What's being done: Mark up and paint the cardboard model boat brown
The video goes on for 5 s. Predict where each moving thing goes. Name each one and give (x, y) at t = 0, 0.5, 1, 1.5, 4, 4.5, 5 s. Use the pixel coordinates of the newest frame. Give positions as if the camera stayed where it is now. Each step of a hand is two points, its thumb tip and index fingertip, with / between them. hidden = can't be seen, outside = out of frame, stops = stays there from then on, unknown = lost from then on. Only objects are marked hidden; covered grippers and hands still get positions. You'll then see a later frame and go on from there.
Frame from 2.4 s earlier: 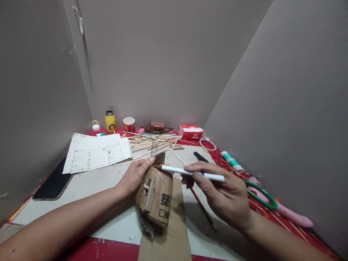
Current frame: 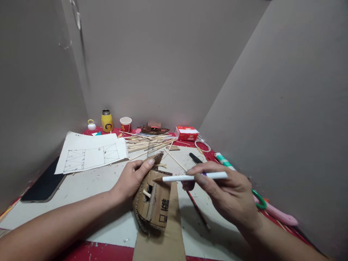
white brush pen with brown tip: (191, 177) (190, 175) (190, 186) (218, 180) (180, 193) (216, 147) (213, 172)
left hand: (156, 159)/(151, 175) (155, 159)/(151, 175) (158, 163)/(152, 174) (152, 155)/(156, 170) unknown
right hand: (195, 174)/(188, 174) (192, 178)/(186, 174) (187, 194)/(179, 188) (214, 178)/(209, 172) (190, 192)/(178, 186) (230, 151)/(213, 143) (216, 174)/(213, 168)

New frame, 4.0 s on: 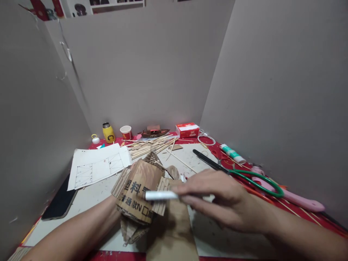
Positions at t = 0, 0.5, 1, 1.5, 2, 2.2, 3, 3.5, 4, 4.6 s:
cardboard model boat: hidden hidden hidden (130, 163) (142, 169) (146, 170) (150, 171) (150, 169) (141, 151) (170, 170)
white brush pen with brown tip: (174, 195) (199, 147) (201, 170) (238, 182) (186, 166) (184, 165) (185, 164) (186, 169) (219, 157) (271, 193)
right hand: (184, 192)/(171, 188) (210, 149)/(198, 143) (204, 172)/(200, 167) (244, 176)/(236, 173) (195, 165)/(184, 163) (190, 165)/(179, 163) (194, 165)/(182, 163) (195, 167)/(185, 164) (224, 162)/(216, 152) (235, 221)/(257, 183)

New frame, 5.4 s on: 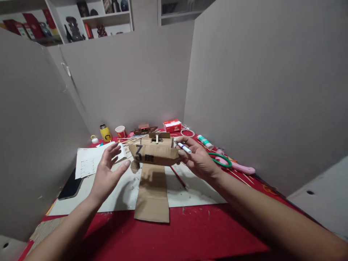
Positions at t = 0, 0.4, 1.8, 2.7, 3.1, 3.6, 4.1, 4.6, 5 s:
cardboard model boat: (155, 150) (147, 157) (152, 163) (148, 158) (146, 155) stops
white brush pen with brown tip: (183, 147) (170, 148) (165, 174) (159, 177) (168, 164) (168, 162) (170, 162) (171, 164) (174, 158)
left hand: (130, 163)/(120, 146) (140, 173)/(133, 143) (145, 173)/(143, 154) (144, 168)/(140, 151) (144, 166)/(138, 149) stops
right hand: (178, 151)/(178, 142) (166, 152)/(166, 146) (165, 180)/(156, 171) (163, 179)/(154, 171) (166, 172)/(158, 163) (166, 170)/(158, 161) (167, 167)/(162, 156) (171, 165)/(165, 157) (169, 163)/(165, 158)

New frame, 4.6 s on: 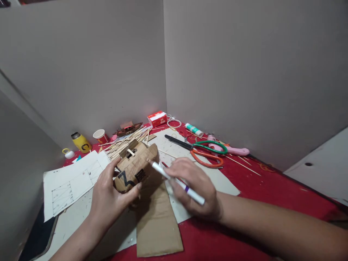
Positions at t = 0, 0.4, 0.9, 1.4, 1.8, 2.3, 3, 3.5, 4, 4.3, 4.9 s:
white brush pen with brown tip: (175, 181) (175, 170) (173, 174) (172, 177) (166, 195) (165, 189) (173, 195) (172, 193) (171, 192) (177, 177) (182, 182)
left hand: (136, 182)/(121, 160) (136, 182)/(122, 161) (136, 181)/(123, 162) (135, 179)/(125, 165) (135, 178)/(128, 167) (132, 175)/(128, 164) (131, 175)/(129, 165) (133, 176)/(131, 165) (134, 177)/(130, 165) (133, 177)/(130, 166) (130, 174)/(132, 163)
right hand: (173, 180)/(165, 173) (170, 177)/(165, 173) (171, 183)/(164, 177) (168, 187)/(161, 181) (168, 191)/(158, 186) (170, 192)/(156, 188) (176, 189)/(163, 181) (176, 187)/(165, 177) (176, 185)/(163, 176) (176, 184)/(163, 175) (180, 186)/(168, 177)

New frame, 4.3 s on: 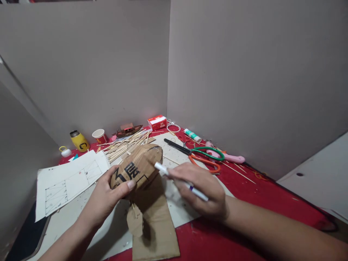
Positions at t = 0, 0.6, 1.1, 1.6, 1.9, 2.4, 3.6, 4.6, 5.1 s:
cardboard model boat: (138, 167) (137, 168) (136, 168) (137, 166) (137, 166) (135, 167) (137, 174) stops
white brush pen with brown tip: (179, 181) (184, 186) (183, 187) (182, 195) (175, 200) (183, 181) (189, 176) (187, 187) (190, 170)
left hand: (134, 179)/(130, 168) (132, 175)/(133, 165) (131, 175)/(132, 164) (133, 175)/(134, 165) (132, 175)/(132, 165) (131, 175)/(131, 164) (126, 173)/(133, 174) stops
right hand: (178, 188)/(167, 177) (182, 190)/(172, 179) (181, 190)/(170, 182) (178, 195)/(166, 190) (179, 194)/(165, 188) (182, 185)/(174, 177) (185, 188)/(174, 180) (186, 190)/(176, 182) (189, 178)/(182, 169)

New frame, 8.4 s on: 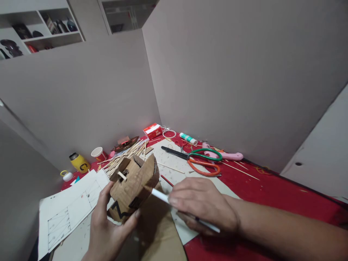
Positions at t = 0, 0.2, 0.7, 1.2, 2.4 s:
white brush pen with brown tip: (182, 209) (186, 195) (186, 193) (183, 185) (174, 215)
right hand: (185, 203)/(171, 195) (186, 196)/(173, 184) (184, 197)/(172, 189) (182, 199)/(169, 190) (180, 211)/(165, 204)

